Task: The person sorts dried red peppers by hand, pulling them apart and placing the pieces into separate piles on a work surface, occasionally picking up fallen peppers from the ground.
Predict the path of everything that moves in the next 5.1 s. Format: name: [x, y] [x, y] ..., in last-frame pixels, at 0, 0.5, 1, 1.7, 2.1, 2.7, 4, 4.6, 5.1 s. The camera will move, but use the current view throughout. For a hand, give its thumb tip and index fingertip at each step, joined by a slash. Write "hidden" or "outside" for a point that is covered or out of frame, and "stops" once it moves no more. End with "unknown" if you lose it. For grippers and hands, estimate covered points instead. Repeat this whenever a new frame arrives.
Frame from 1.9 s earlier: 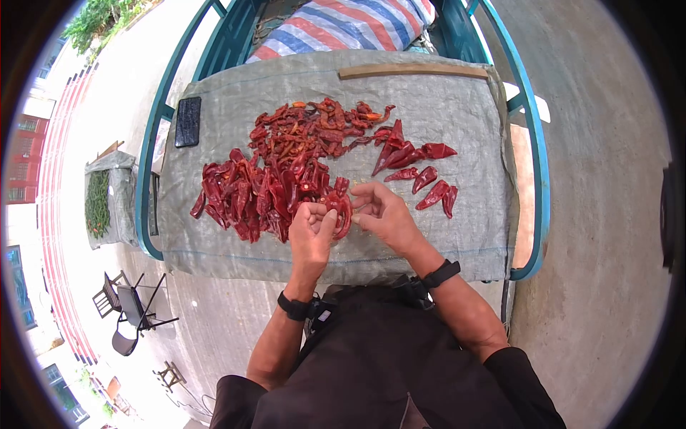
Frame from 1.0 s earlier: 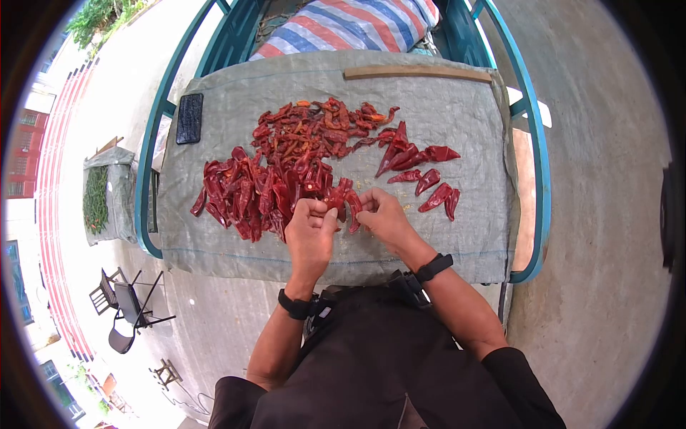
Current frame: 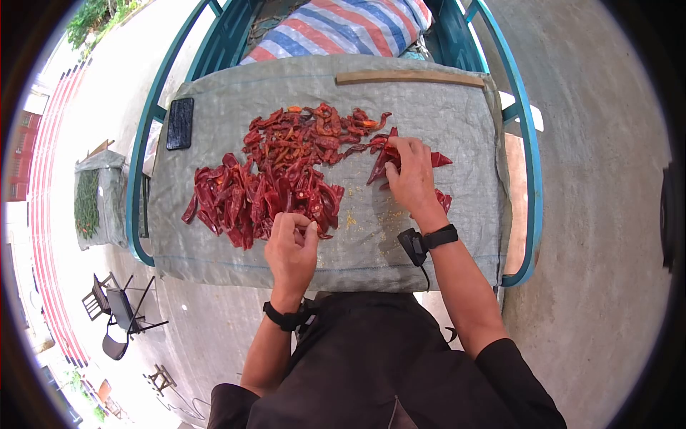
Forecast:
large flat dried red pepper: [382, 163] [392, 154] [387, 201] [368, 222] [358, 215] [354, 217] [356, 218] [302, 199] [297, 200]
left hand: [312, 225]/[306, 226] [332, 232]/[326, 230] [348, 221]/[346, 212] [361, 228]/[359, 226] [350, 222]/[350, 222] [345, 224]/[346, 225] [344, 225]/[348, 227] [298, 215]/[290, 214] [324, 234]/[322, 229]
right hand: [391, 164]/[392, 142] [400, 160]/[398, 145] [393, 202]/[395, 190] [378, 209]/[374, 198] [368, 224]/[367, 214] [361, 229]/[364, 223] [362, 227]/[363, 220] [370, 225]/[370, 220] [408, 172]/[404, 155]

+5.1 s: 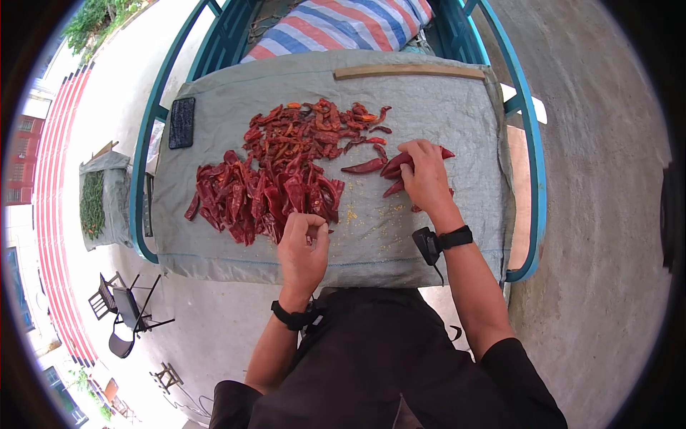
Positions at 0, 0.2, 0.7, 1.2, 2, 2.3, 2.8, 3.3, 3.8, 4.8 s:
long slender dried red pepper: [363, 167] [361, 168] [369, 181] [371, 219] [336, 200] [371, 196] stops
broad tapered dried red pepper: [396, 163] [396, 163] [396, 163] [396, 163] [396, 163] [396, 163] [396, 163] [402, 173] [411, 188] [371, 219]
dark dried red pepper: [408, 170] [408, 170] [408, 170] [408, 170] [408, 170] [408, 170] [408, 170] [400, 182] [404, 200] hidden
left hand: [322, 228]/[320, 223] [327, 231]/[325, 226] [332, 229]/[330, 222] [359, 231]/[356, 223] [332, 226]/[324, 228] [336, 231]/[331, 230] [346, 237]/[343, 235] [353, 241]/[350, 239] [367, 238]/[363, 234] [370, 237]/[360, 231]
right hand: [407, 165]/[403, 148] [380, 166]/[371, 155] [382, 188]/[377, 179] [382, 212]/[376, 203] [384, 217]/[382, 211] [382, 220]/[383, 212] [393, 205]/[393, 185] [417, 177]/[403, 160] [420, 194]/[422, 182] [382, 229]/[380, 212]

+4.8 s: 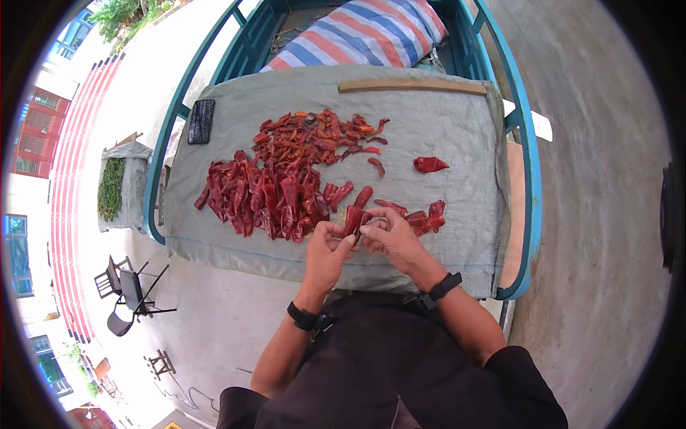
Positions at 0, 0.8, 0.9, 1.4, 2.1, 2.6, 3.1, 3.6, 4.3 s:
broad tapered dried red pepper: [354, 219] [320, 209] [312, 209] [311, 209] [316, 207] hidden hidden hidden hidden
dark dried red pepper: hidden [363, 213] [361, 213] [342, 220] stops
small thin curved dried pepper: [377, 165] [377, 165] [377, 165] [377, 165] [377, 165] [377, 165] [377, 165] [370, 151] hidden
left hand: [352, 236]/[343, 230] [318, 226]/[315, 224] [309, 223]/[308, 222] [309, 227]/[302, 223] [320, 231]/[313, 227] [333, 241]/[329, 238] [339, 251]/[335, 246] [333, 247]/[329, 243] [336, 244]/[334, 240]
right hand: [363, 229]/[366, 214] [361, 212]/[369, 194] [356, 210]/[365, 191] [352, 233]/[357, 224] [362, 248]/[368, 239] [387, 218]/[389, 209] [385, 184]/[387, 169] [366, 162]/[370, 149] [428, 178]/[429, 168]

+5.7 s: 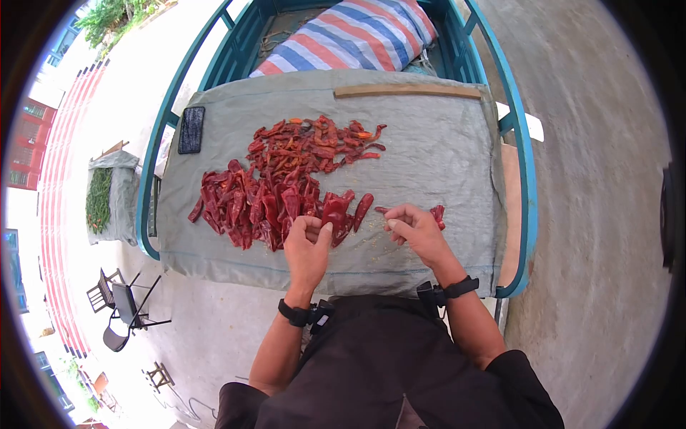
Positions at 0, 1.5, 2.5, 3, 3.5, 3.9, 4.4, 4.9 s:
narrow dried red pepper: [385, 211] [379, 222] [360, 239] hidden hidden hidden hidden hidden
short wrinkled dried red pepper: hidden [396, 244] [376, 242] [368, 242] [350, 219] hidden hidden hidden
pointed dried red pepper: [432, 233] [432, 233] [432, 233] [432, 233] [432, 233] [432, 233] [421, 237] [377, 227]
crinkled dried red pepper: [437, 214] [437, 214] [437, 214] [437, 214] [437, 215] [437, 216] [438, 215] [425, 220]
left hand: [330, 226]/[317, 222] [360, 238]/[357, 231] [358, 233]/[360, 230] [368, 238]/[366, 232] [356, 222]/[341, 219] [356, 226]/[353, 223] [371, 236]/[367, 230] [376, 248]/[370, 237]
right hand: [392, 222]/[388, 219] [387, 230]/[380, 223] [374, 223]/[376, 220] [370, 227]/[373, 225] [415, 216]/[414, 211] [446, 217]/[445, 209] [437, 234]/[437, 229] [384, 238]/[391, 227]

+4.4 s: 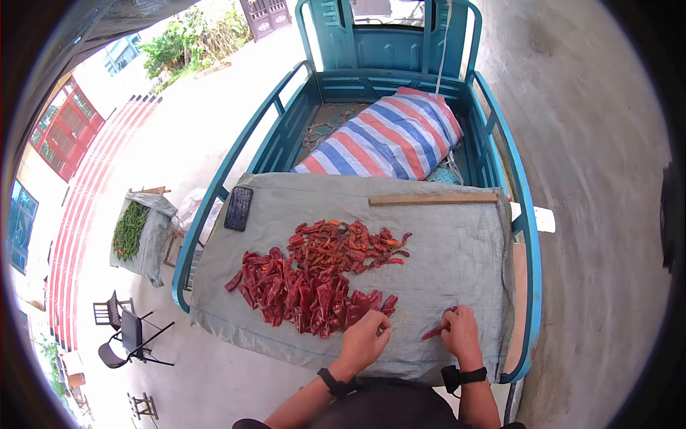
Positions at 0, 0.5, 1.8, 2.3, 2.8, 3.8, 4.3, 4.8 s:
pointed dried red pepper: [433, 332] [387, 328] [365, 321] [365, 321] hidden hidden hidden hidden
crinkled dried red pepper: [450, 313] [432, 322] [453, 309] [420, 315] [370, 338] [367, 333] [375, 322] [386, 315]
left hand: [389, 330]/[386, 325] [392, 340]/[388, 330] [359, 335]/[357, 330] [354, 331]/[351, 326] [355, 331]/[354, 327] [343, 326]/[340, 311] [61, 142]/[66, 124] [358, 319]/[361, 315]
right hand: [447, 329]/[448, 326] [400, 333]/[407, 324] [442, 315]/[454, 307] [409, 318]/[417, 307] [364, 329]/[368, 316] [364, 324]/[368, 323] [374, 321]/[381, 320] [385, 317]/[391, 318]

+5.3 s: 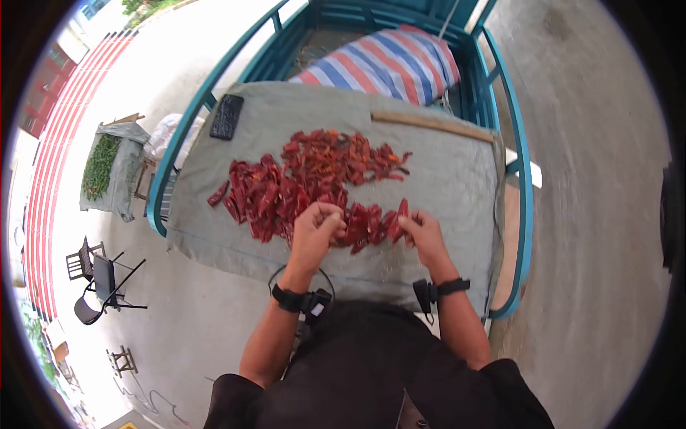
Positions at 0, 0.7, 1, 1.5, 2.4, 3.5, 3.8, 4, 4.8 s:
crinkled dried red pepper: [400, 220] [389, 224] [390, 223] [379, 229] [388, 223] hidden hidden hidden hidden
right hand: [401, 218]/[403, 223] [386, 225]/[387, 228] [391, 221]/[395, 222] [376, 211]/[382, 206] [400, 232]/[404, 233] [379, 227]/[387, 232] [374, 225]/[385, 229] stops

